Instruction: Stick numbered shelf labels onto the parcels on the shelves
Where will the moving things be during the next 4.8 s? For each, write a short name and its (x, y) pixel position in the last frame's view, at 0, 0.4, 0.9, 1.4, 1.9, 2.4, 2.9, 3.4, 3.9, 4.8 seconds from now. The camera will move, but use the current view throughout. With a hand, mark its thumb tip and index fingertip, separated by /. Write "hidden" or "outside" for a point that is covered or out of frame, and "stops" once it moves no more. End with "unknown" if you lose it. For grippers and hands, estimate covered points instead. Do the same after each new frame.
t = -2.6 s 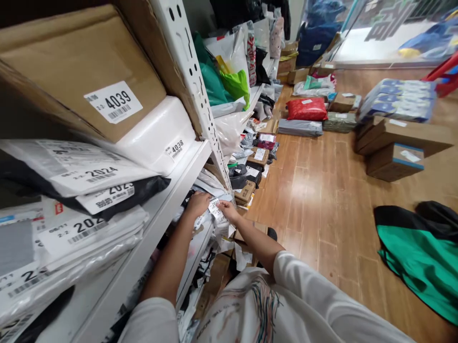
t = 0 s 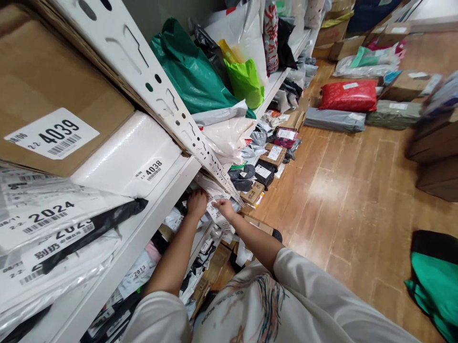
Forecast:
strip of numbered labels: (217, 212) (227, 223) (221, 210) (219, 212) (218, 211) (221, 213) (243, 226) (238, 223) (221, 198) (211, 196)
pale pink glossy parcel: hidden hidden hidden hidden hidden hidden (213, 194) (213, 199) (208, 199) (204, 197)
left hand: (208, 196)/(205, 195) (209, 197)/(202, 190) (207, 194)/(211, 194) (212, 191)/(210, 194) (211, 193)/(208, 193) (210, 194)/(207, 192) (206, 187)/(202, 177) (203, 198)/(206, 198) (203, 197)/(205, 194) (198, 193)/(200, 190)
right hand: (211, 200)/(216, 206) (223, 212)/(234, 218) (218, 198)/(217, 198) (217, 194)/(216, 199) (214, 198)/(216, 201) (216, 202)/(221, 205) (243, 219)/(243, 222) (234, 218)/(233, 216) (221, 194)/(219, 197) (212, 190)/(210, 193)

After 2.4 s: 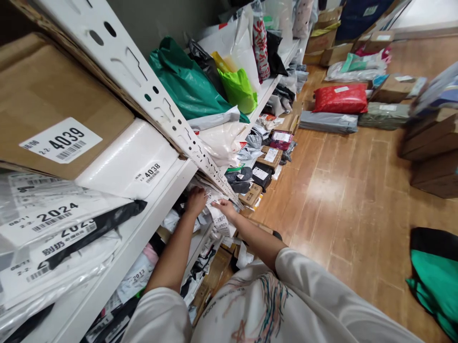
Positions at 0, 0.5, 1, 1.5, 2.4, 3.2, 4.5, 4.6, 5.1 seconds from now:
strip of numbered labels: (218, 214) (241, 226) (235, 223) (219, 200) (208, 198) (207, 206) (251, 236) (254, 244) (243, 294)
pale pink glossy parcel: hidden (211, 197) (211, 201) (206, 202) (202, 200) (203, 205) (203, 194) stops
left hand: (208, 196)/(205, 194) (204, 190)/(199, 180) (201, 200)/(204, 200) (201, 199)/(203, 197) (196, 195)/(198, 193) (198, 192)/(196, 193) (249, 236)/(248, 235) (250, 244)/(250, 245) (240, 300)/(236, 295)
right hand: (213, 204)/(219, 207) (240, 220)/(240, 223) (231, 218)/(231, 217) (218, 196)/(217, 198) (210, 192)/(207, 195) (202, 193)/(208, 201) (255, 236)/(254, 239) (259, 250)/(255, 245) (244, 298)/(246, 298)

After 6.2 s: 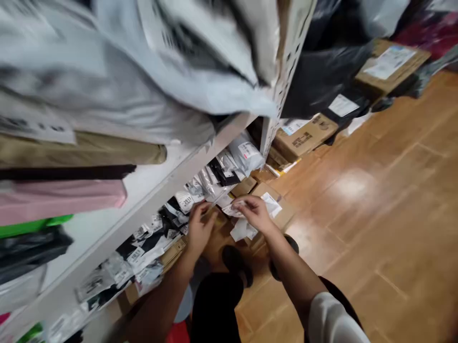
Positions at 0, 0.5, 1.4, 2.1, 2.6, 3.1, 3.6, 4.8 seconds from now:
strip of numbered labels: (233, 208) (220, 226) (218, 221) (218, 220) (218, 217) (212, 218) (210, 215) (216, 220)
small light grey mailer: hidden (198, 187) (200, 188) (203, 193) (203, 192) (200, 195) (200, 196) (204, 198)
left hand: (211, 213)/(210, 207) (196, 192)/(193, 189) (193, 196)/(194, 193) (199, 204)/(199, 204) (199, 205)/(203, 205) (199, 208)/(202, 208) (205, 202)/(202, 203) (203, 202)/(203, 200)
right hand: (235, 206)/(233, 206) (210, 224)/(210, 225) (215, 209)/(214, 209) (215, 210)/(214, 210) (217, 207)/(214, 206) (209, 200)/(212, 206) (209, 206)/(207, 203) (213, 211)/(211, 210)

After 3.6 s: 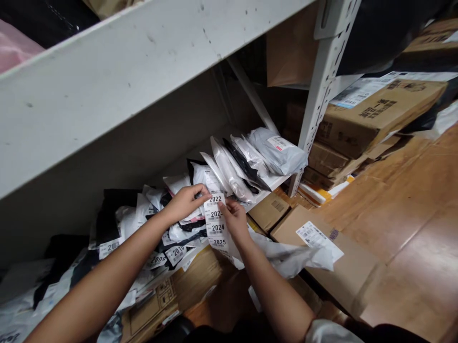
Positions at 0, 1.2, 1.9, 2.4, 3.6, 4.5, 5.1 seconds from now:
strip of numbered labels: (217, 223) (226, 230) (232, 227) (234, 226) (224, 234) (232, 217) (234, 222)
small light grey mailer: (205, 182) (211, 186) (214, 186) (215, 184) (210, 198) (210, 198) hidden
left hand: (212, 195)/(208, 199) (210, 195)/(209, 193) (207, 203)/(207, 203) (205, 206)/(209, 206) (217, 190)/(223, 180) (229, 185)/(223, 185) (228, 183)/(224, 180)
right hand: (218, 202)/(216, 202) (223, 213)/(221, 210) (229, 211)/(227, 209) (231, 208)/(229, 207) (228, 218)/(230, 221) (231, 189)/(231, 194) (232, 191)/(229, 194)

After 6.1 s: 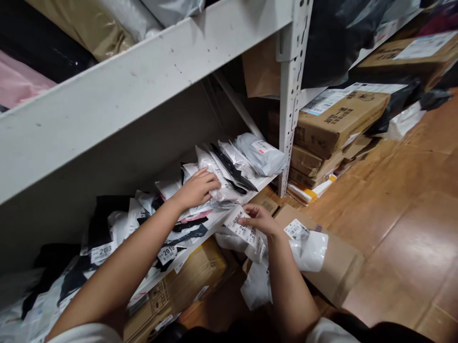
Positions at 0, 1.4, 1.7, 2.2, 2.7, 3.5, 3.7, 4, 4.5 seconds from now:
strip of numbered labels: (243, 229) (229, 217) (231, 216) (253, 217) (251, 205) (243, 214) (241, 213) (245, 207) (244, 207)
glossy white padded mailer: (214, 178) (210, 170) (209, 170) (213, 171) (217, 167) stops
left hand: (210, 192)/(220, 190) (225, 191)/(221, 190) (224, 189)/(220, 189) (227, 188)/(230, 183) (236, 178)/(235, 182) stops
right hand: (237, 220)/(237, 214) (229, 194)/(226, 195) (227, 199)/(229, 202) (247, 203)/(255, 207) (251, 193)/(249, 196) (243, 186)/(239, 190) (242, 182)/(239, 189) (245, 184)/(241, 189) (249, 188)/(252, 199)

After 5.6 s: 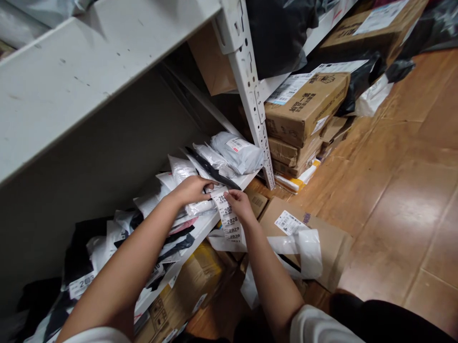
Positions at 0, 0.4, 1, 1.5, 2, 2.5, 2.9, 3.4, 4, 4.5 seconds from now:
strip of numbered labels: (228, 216) (223, 213) (221, 213) (220, 213) (230, 218) (238, 230) (233, 213) (212, 218) (208, 207) (232, 218)
glossy white padded mailer: (185, 176) (186, 176) (186, 176) (185, 175) (185, 175) (187, 175) (188, 175) (176, 173) stops
thin black mailer: (214, 171) (214, 171) (214, 171) (214, 171) (214, 171) (214, 171) (214, 171) (214, 171) (212, 174) (209, 179)
left hand: (209, 194)/(215, 188) (210, 189)/(211, 190) (214, 190)/(210, 193) (214, 188)/(212, 190) (213, 190)/(208, 189) (213, 198)/(216, 193) (198, 183)/(201, 175) (193, 180)/(202, 178) (201, 182)/(200, 181) (200, 181)/(198, 162)
right hand: (223, 193)/(223, 197) (223, 190)/(224, 200) (220, 191)/(222, 199) (221, 192)/(228, 203) (226, 201)/(237, 208) (232, 219)/(230, 213) (231, 199)/(228, 198) (202, 191)/(200, 192) (206, 189)/(212, 199) (224, 213)/(224, 211)

